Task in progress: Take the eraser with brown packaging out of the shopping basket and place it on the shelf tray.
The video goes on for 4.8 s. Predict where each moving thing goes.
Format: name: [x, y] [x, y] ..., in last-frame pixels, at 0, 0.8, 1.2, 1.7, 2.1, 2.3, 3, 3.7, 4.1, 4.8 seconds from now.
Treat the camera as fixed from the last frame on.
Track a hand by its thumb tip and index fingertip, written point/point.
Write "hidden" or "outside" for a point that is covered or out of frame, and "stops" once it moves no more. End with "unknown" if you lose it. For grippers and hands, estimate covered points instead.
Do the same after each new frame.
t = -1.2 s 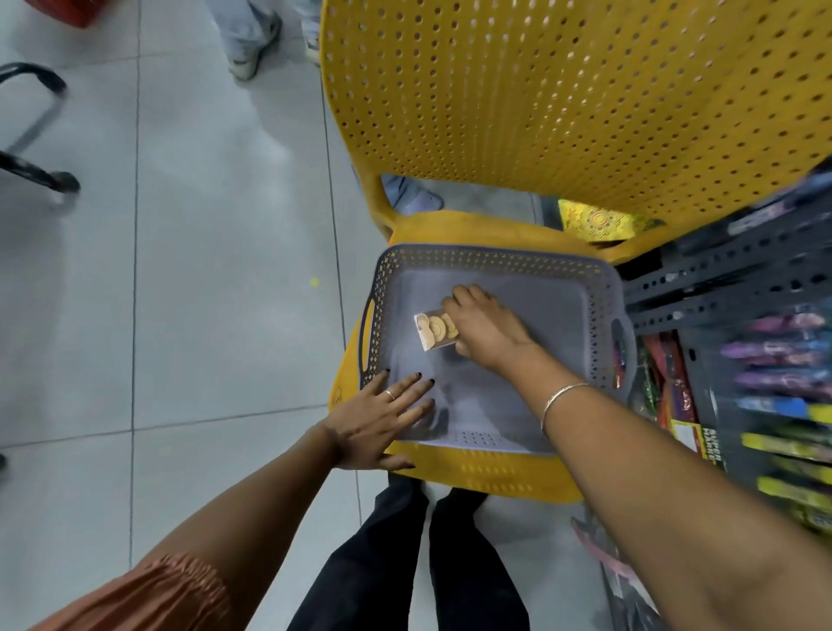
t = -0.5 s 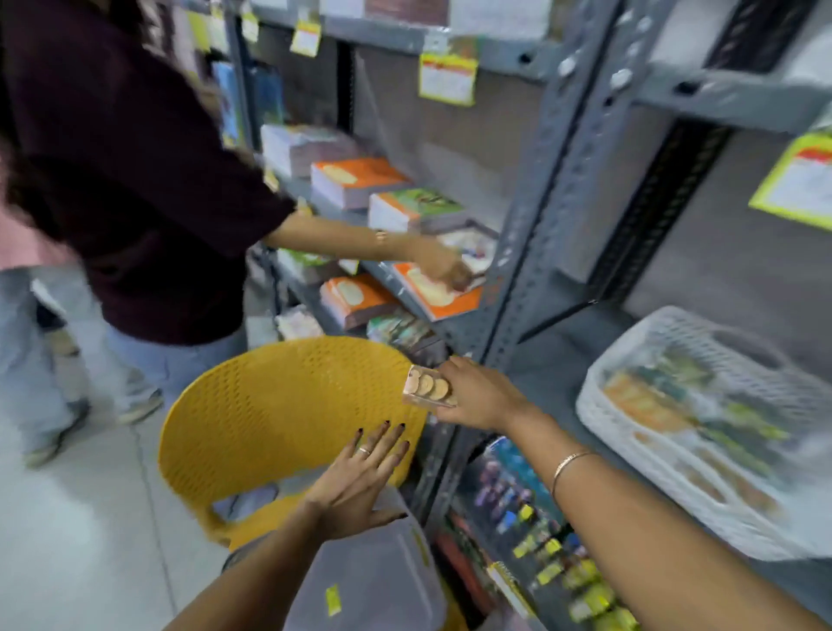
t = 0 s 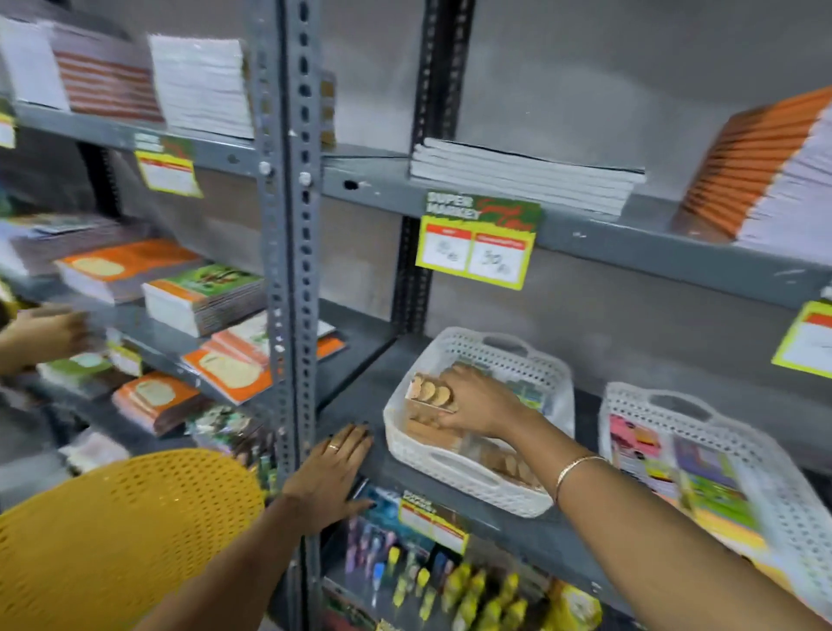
eraser pack in brown packaging: [432, 393] [503, 446] [501, 448] [504, 450] [507, 451] [515, 455] [515, 455] [515, 455] [515, 455] hidden
left hand: [375, 509]/[357, 456] [396, 475]/[370, 447] [394, 464]/[375, 430] [442, 440]/[452, 397] [429, 444]/[450, 407] [464, 424]/[464, 384] [647, 546]/[631, 489] [676, 554]/[655, 500] outside outside
right hand: [424, 415]/[443, 389] [510, 478]/[507, 433] [511, 481]/[502, 431] [519, 486]/[510, 442] [515, 485]/[509, 428] [547, 450]/[556, 404] [771, 612]/[746, 558] [793, 602]/[771, 521] outside outside

